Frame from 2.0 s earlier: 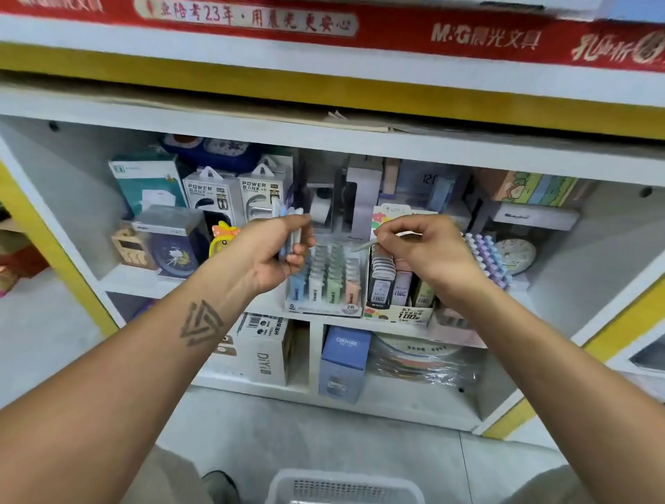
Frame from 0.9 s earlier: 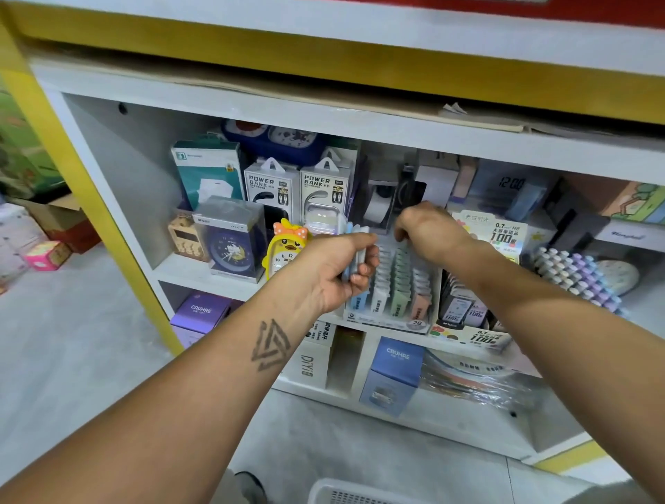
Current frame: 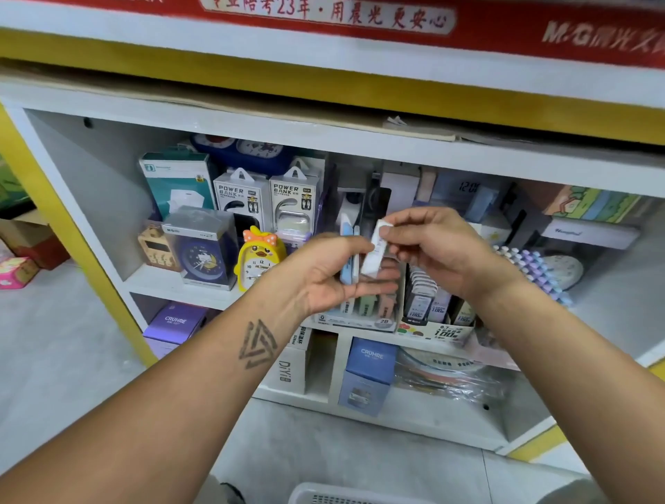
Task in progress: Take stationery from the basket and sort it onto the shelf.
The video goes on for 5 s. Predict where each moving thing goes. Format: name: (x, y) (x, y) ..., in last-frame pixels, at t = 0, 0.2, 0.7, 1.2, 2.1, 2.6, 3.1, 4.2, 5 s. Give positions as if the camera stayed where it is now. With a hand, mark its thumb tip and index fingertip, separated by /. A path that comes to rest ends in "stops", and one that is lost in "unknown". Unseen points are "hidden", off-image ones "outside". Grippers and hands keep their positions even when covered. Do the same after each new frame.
white pencil lead case: (375, 249) (380, 240) (361, 276) (360, 231) hidden hidden hidden hidden hidden
white pencil lead case: hidden hidden hidden hidden (334, 245) (388, 244) (395, 254) hidden hidden
white pencil lead case: hidden hidden hidden hidden (308, 223) (315, 224) (323, 224) (335, 229) (365, 239)
blue pencil lead case: (346, 253) (335, 252) (334, 235) (292, 264) (307, 256) (316, 265) (330, 254) (341, 264) (375, 265)
left hand: (374, 255)/(383, 255) (362, 243)/(366, 244) (357, 262)/(351, 247) (305, 245)/(311, 248) (327, 258)/(340, 245) (339, 243)/(348, 247) (337, 241)/(346, 251) (347, 248)/(360, 254) (374, 272)/(390, 269)
right hand: (383, 236)/(381, 227) (388, 253)/(387, 238) (355, 243)/(353, 238) (373, 220)/(369, 215) (346, 215)/(339, 223) (397, 223)/(394, 221) (408, 238)/(400, 237) (394, 261)/(379, 262) (375, 228)/(368, 228)

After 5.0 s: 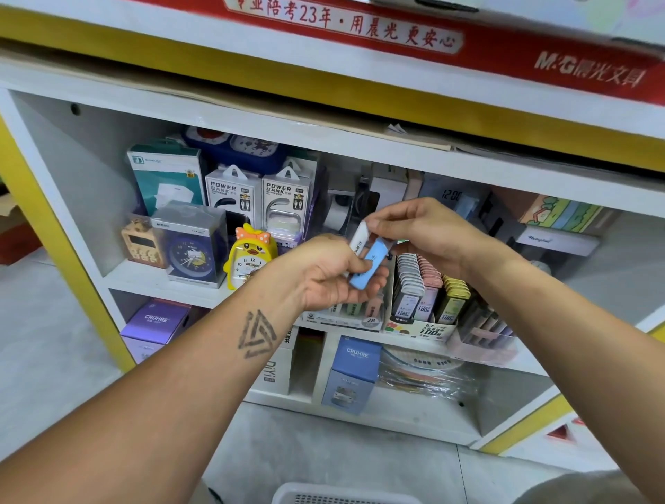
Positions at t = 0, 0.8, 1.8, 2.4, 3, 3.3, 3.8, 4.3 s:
white pencil lead case: (359, 239) (380, 240) hidden hidden hidden hidden hidden hidden
blue pencil lead case: (369, 264) (325, 259) (324, 249) (328, 231) (325, 258) (325, 258) (326, 259) hidden
left hand: (368, 270)/(382, 269) (324, 267)/(330, 255) (316, 267)/(324, 257) (297, 264)/(307, 259) (315, 302)/(324, 292) (315, 303)/(323, 292) (313, 299)/(322, 289) (368, 293)/(364, 259)
right hand: (370, 229)/(363, 229) (391, 226)/(385, 226) (347, 229)/(343, 235) (347, 219)/(346, 213) (330, 251)/(327, 248) (330, 248)/(326, 246) (339, 253)/(325, 251) (411, 250)/(403, 232)

